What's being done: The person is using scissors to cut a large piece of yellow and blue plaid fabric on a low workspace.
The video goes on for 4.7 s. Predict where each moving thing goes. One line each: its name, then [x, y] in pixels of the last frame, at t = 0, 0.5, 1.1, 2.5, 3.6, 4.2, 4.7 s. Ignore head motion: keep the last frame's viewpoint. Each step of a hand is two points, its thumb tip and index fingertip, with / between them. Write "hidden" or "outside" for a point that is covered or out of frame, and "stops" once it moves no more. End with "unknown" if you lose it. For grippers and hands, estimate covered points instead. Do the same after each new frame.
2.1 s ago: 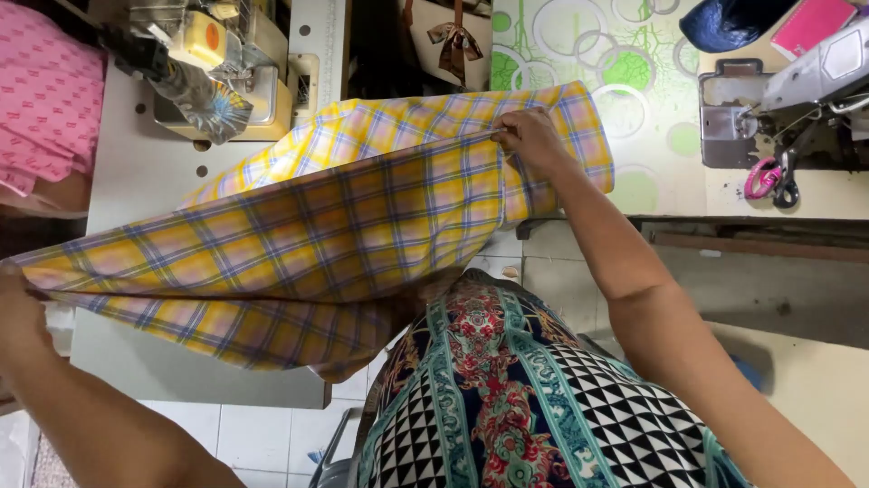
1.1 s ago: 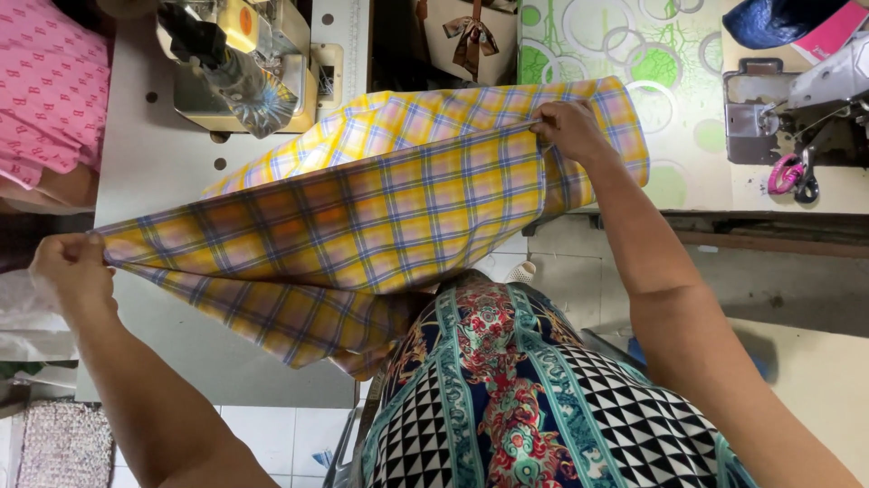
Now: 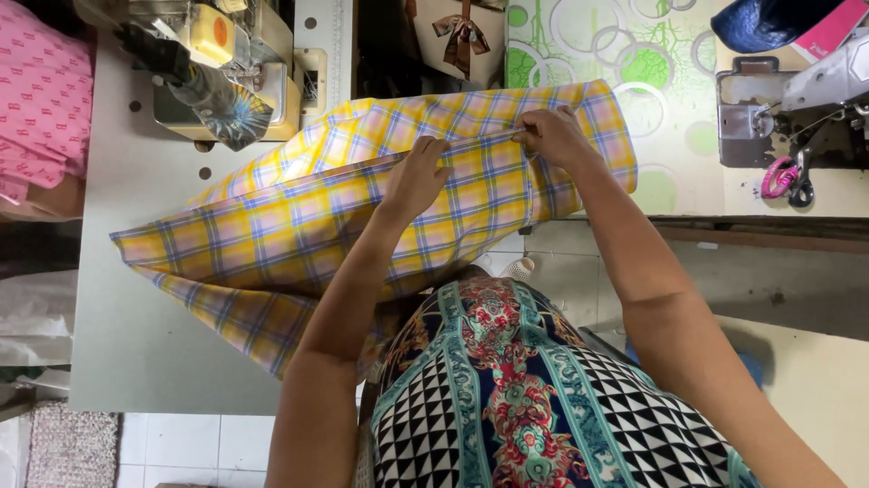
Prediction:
yellow and blue plaid fabric: [360, 220] [365, 217] [367, 217] [367, 218] [395, 216] [373, 220] [388, 212]
left hand: [447, 165]/[447, 146] [457, 156]/[450, 153] [457, 154]/[453, 149] [456, 150]/[456, 154] [172, 270]/[181, 264] [146, 272]/[144, 277] [123, 230]/[123, 235]
right hand: [509, 138]/[519, 136] [512, 137]/[520, 136] [513, 139]/[520, 134] [486, 148]/[483, 143] [513, 141]/[514, 135] [511, 137]/[516, 135] [504, 143]/[502, 133]

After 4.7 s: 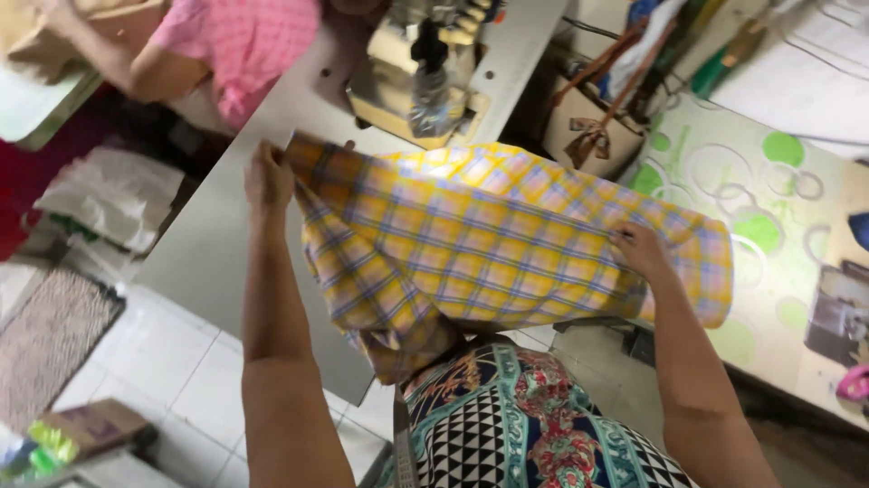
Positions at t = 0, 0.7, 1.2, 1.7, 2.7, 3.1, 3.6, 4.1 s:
yellow and blue plaid fabric: [489, 244] [506, 201] [555, 210] [583, 202] [459, 224] [462, 229] [467, 223] [460, 222]
left hand: [283, 154]/[280, 158] [585, 217]/[596, 202] [590, 226]/[587, 211] [580, 224]/[577, 226] [571, 224]/[571, 220] [577, 222]/[580, 225] [580, 221]/[572, 228] [569, 210]/[575, 216]
right hand: [609, 236]/[609, 227] [596, 214]/[603, 212] [614, 227]/[622, 209] outside [765, 249]/[765, 251] [601, 221]/[604, 221] [589, 223]/[589, 222] [582, 234]/[595, 221]

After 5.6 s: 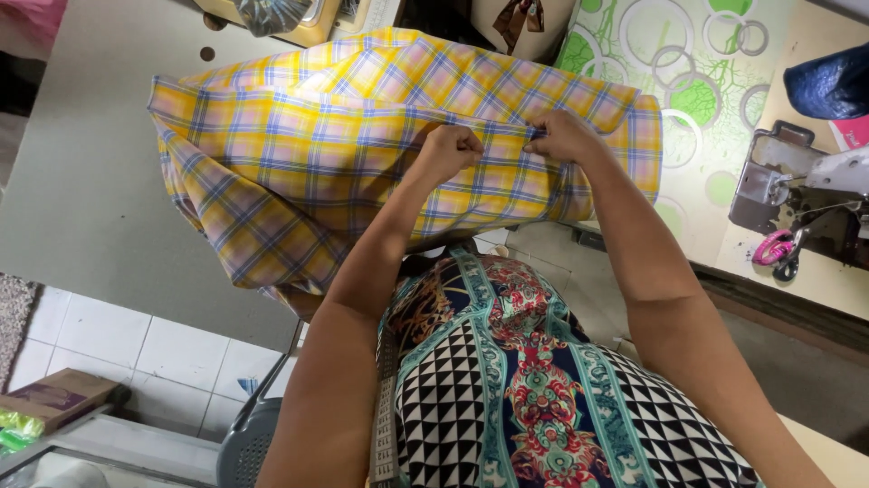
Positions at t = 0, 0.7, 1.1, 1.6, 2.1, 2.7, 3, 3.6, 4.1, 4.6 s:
yellow and blue plaid fabric: [373, 156] [375, 159] [374, 161] [374, 162] [377, 160] [376, 159] [376, 159] [365, 145] [415, 125] [465, 136]
left hand: [477, 157]/[480, 150] [477, 153]/[480, 148] [472, 151]/[475, 145] [473, 150]/[478, 146] [478, 149]/[484, 148] [474, 148]/[483, 147] [475, 153]/[482, 148] [458, 144]/[462, 115] [456, 164]/[454, 145] [449, 162]/[446, 149]
right hand: [520, 152]/[531, 146] [488, 134]/[489, 126] [485, 135]/[486, 129] [486, 135]/[487, 132] [486, 137]/[487, 133] [494, 152]/[481, 133] [492, 151]/[481, 134] [514, 123]/[504, 111] [826, 166]/[810, 157] outside

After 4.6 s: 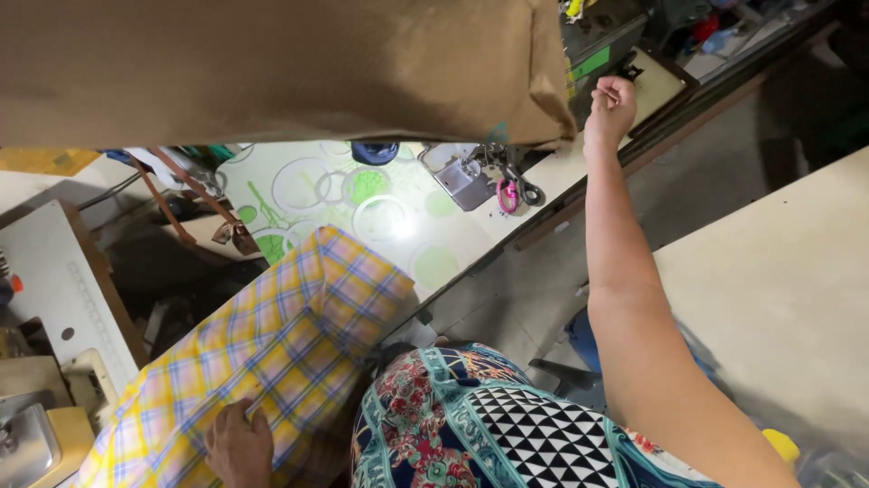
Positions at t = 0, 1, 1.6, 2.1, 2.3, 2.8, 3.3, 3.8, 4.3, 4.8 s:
yellow and blue plaid fabric: [251, 380] [270, 366] [270, 364] [212, 449] outside [219, 451] [200, 486] outside outside outside
left hand: [257, 410]/[250, 401] [253, 403]/[248, 413] [258, 409]/[252, 410] [271, 409]/[254, 408] [269, 407]/[260, 410] [242, 380]/[233, 378] outside outside outside outside
right hand: [604, 91]/[601, 81] [566, 45]/[565, 46] [550, 61]/[556, 55] [576, 42]/[575, 45] [563, 57]/[557, 54] [290, 360]/[291, 354] [264, 391]/[267, 387] [266, 389]/[270, 382] [265, 387]/[266, 382] [252, 395]/[252, 394]

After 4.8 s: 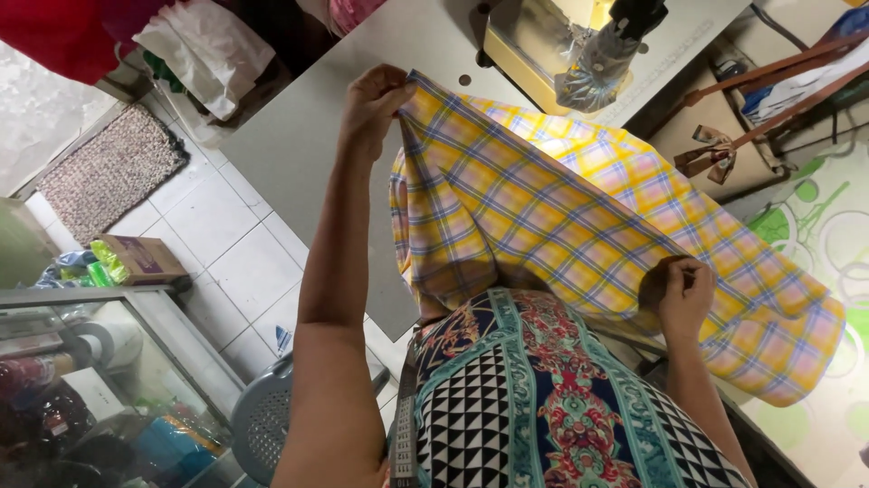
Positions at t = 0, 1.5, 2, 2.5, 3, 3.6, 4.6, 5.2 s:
yellow and blue plaid fabric: [577, 224] [560, 224] stops
left hand: [409, 89]/[411, 91] [419, 93]/[425, 95] [415, 90]/[421, 95] [415, 88]/[416, 91] [411, 82]/[414, 90] [407, 79]/[405, 89] [471, 156]/[471, 155] [467, 151]/[470, 155]
right hand: [679, 268]/[678, 268] [426, 84]/[420, 76] [468, 158]/[474, 95] [489, 149]/[497, 148] [493, 145]/[497, 149] [494, 136]/[485, 136] [488, 138]/[484, 145] [491, 136]/[487, 143]

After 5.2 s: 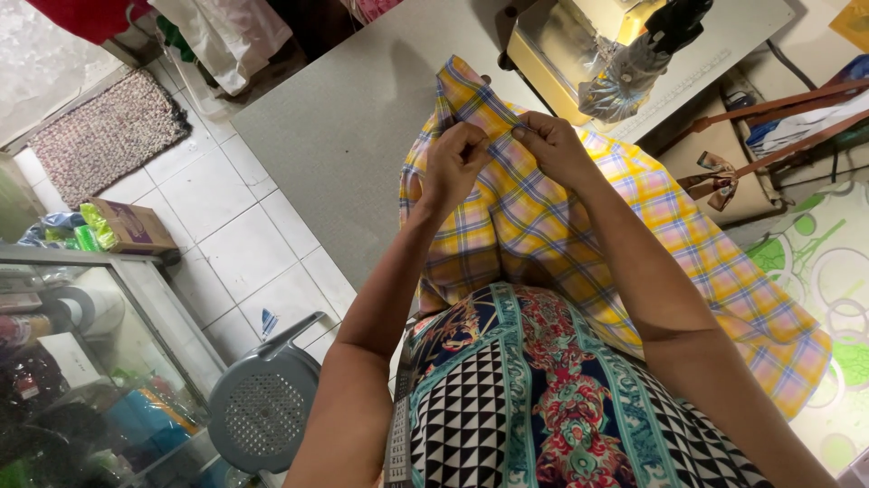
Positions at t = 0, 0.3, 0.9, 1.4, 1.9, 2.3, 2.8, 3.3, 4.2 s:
left hand: [483, 142]/[486, 147] [482, 146]/[484, 154] [492, 149]/[490, 153] [495, 153]/[493, 150] [491, 151]/[488, 150] [493, 157]/[495, 159] [499, 158]/[499, 166] [499, 156]/[499, 155] [508, 161]/[508, 163]
right hand: [508, 130]/[504, 137] [515, 131]/[511, 139] [516, 136]/[514, 143] [512, 141]/[512, 151] [508, 143]/[508, 152] [522, 139]/[519, 145] [523, 138]/[519, 142] [520, 143]/[521, 151] [516, 144]/[515, 153]

